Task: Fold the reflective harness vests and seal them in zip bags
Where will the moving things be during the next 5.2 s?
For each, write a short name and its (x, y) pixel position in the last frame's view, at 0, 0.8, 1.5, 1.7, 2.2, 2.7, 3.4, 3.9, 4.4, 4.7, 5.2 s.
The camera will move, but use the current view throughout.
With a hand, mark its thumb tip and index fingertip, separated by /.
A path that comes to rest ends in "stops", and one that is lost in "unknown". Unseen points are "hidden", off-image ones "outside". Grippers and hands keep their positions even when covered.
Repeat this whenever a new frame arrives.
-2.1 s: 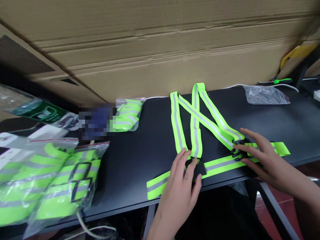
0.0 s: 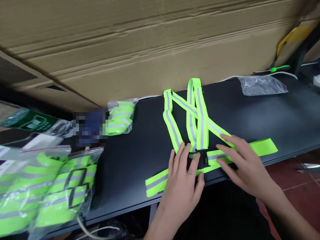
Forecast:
left hand: (197, 171)/(201, 155) (240, 162)/(234, 146) (243, 158)/(238, 144) (243, 158)/(237, 145) (242, 154)/(238, 144) (245, 155)/(240, 143) (238, 166)/(234, 151) (209, 174)/(210, 166) (208, 177)/(212, 170) (208, 179)/(212, 171) (208, 181)/(212, 177)
right hand: (219, 160)/(215, 148) (265, 155)/(256, 140) (259, 151)/(254, 151) (257, 148)/(250, 148) (242, 165)/(242, 159) (233, 183)/(226, 175) (254, 145)/(258, 137) (246, 154)/(265, 145) (255, 142)/(272, 138) (248, 145)/(271, 138) (231, 161)/(228, 156)

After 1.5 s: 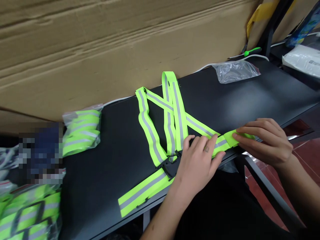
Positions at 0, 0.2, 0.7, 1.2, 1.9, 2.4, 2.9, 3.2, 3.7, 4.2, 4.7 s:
left hand: (224, 151)/(218, 137) (223, 150)/(217, 137) (221, 147)/(218, 136) (225, 147)/(220, 135) (219, 160)/(213, 145) (192, 173)/(192, 165) (191, 177)/(194, 170) (191, 179)/(194, 170) (191, 182)/(194, 177) (185, 181)/(185, 172) (185, 179)/(186, 177)
right hand: (238, 140)/(233, 141) (236, 137)/(230, 139) (225, 156)/(224, 151) (216, 178)/(209, 171) (233, 135)/(236, 126) (227, 145)/(245, 132) (232, 132)/(249, 125) (224, 138)/(246, 126) (211, 157)/(204, 154) (198, 168)/(182, 169) (205, 166)/(189, 166)

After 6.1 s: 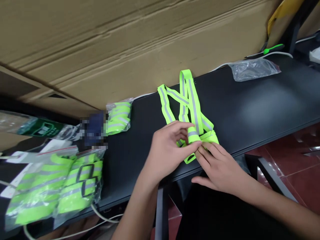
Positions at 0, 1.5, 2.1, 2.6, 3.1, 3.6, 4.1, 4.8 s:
neon green reflective harness vest: (190, 121) (191, 130) (187, 123) (186, 124) (192, 143) (191, 141) (197, 132) (202, 136)
left hand: (200, 142)/(196, 128) (193, 174)/(198, 166) (182, 141)/(187, 133) (191, 155)/(181, 136) (185, 175)/(195, 165) (184, 174)/(196, 164) (188, 153)/(187, 145) (190, 147)/(191, 145)
right hand: (190, 180)/(193, 150) (223, 162)/(212, 158) (202, 135)/(198, 131) (209, 143)/(202, 136) (221, 159)/(212, 154) (222, 164)/(209, 160) unknown

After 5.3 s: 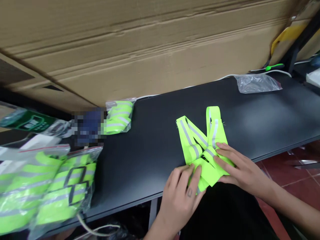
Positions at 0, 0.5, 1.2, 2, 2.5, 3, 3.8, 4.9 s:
neon green reflective harness vest: (206, 153) (204, 144) (202, 143) (207, 150) (204, 141) (219, 141) (254, 156) (225, 135)
clear zip bag: (258, 83) (258, 83) (258, 83) (258, 83) (258, 83) (258, 83) (222, 108) (177, 127)
left hand: (205, 182)/(201, 167) (200, 149)/(200, 147) (194, 143)/(193, 142) (200, 153)/(198, 151) (191, 135)/(189, 132) (198, 114)/(200, 117) (222, 122)/(211, 115) (200, 146)/(197, 106)
right hand: (217, 178)/(214, 160) (211, 145)/(214, 147) (213, 157)/(206, 144) (211, 157)/(216, 142) (202, 154)/(193, 142) (221, 152)/(213, 143) (255, 160)/(246, 155) (215, 132)/(213, 137)

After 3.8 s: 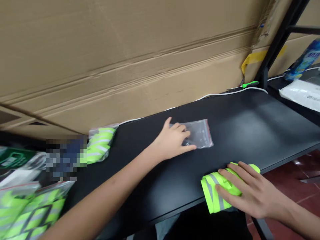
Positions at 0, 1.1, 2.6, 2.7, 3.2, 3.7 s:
neon green reflective harness vest: (227, 187) (189, 168) (172, 162) (170, 164) (167, 159) (161, 164)
clear zip bag: (193, 135) (132, 167) (132, 173) (132, 173) (131, 175) (120, 182)
left hand: (196, 146)/(188, 139) (170, 177)/(163, 137) (171, 165)/(166, 143) (168, 162)/(166, 145) (169, 169)/(163, 155) (159, 176)/(154, 169)
right hand: (229, 192)/(218, 187) (176, 167)/(181, 167) (163, 143)/(168, 151) (161, 145)/(166, 150) (164, 177)/(160, 151) (166, 170)/(157, 159)

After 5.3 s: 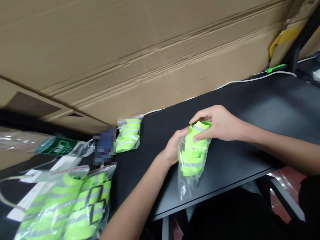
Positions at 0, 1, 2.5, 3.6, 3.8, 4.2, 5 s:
neon green reflective harness vest: (194, 149) (195, 161) (192, 155) (190, 155) (190, 155) (192, 156) (197, 156)
clear zip bag: (193, 161) (194, 158) (190, 153) (188, 153) (188, 153) (189, 154) (195, 153)
left hand: (191, 128)/(200, 131) (204, 139)/(201, 135) (188, 130)/(186, 129) (189, 131)/(185, 130) (189, 131)/(185, 130) (191, 132)/(188, 130) (188, 131)/(189, 130)
right hand: (195, 140)/(191, 126) (198, 132)/(207, 141) (198, 127)/(201, 123) (199, 130)/(203, 132) (198, 129)/(201, 132) (197, 129)/(200, 133) (197, 132)/(201, 134)

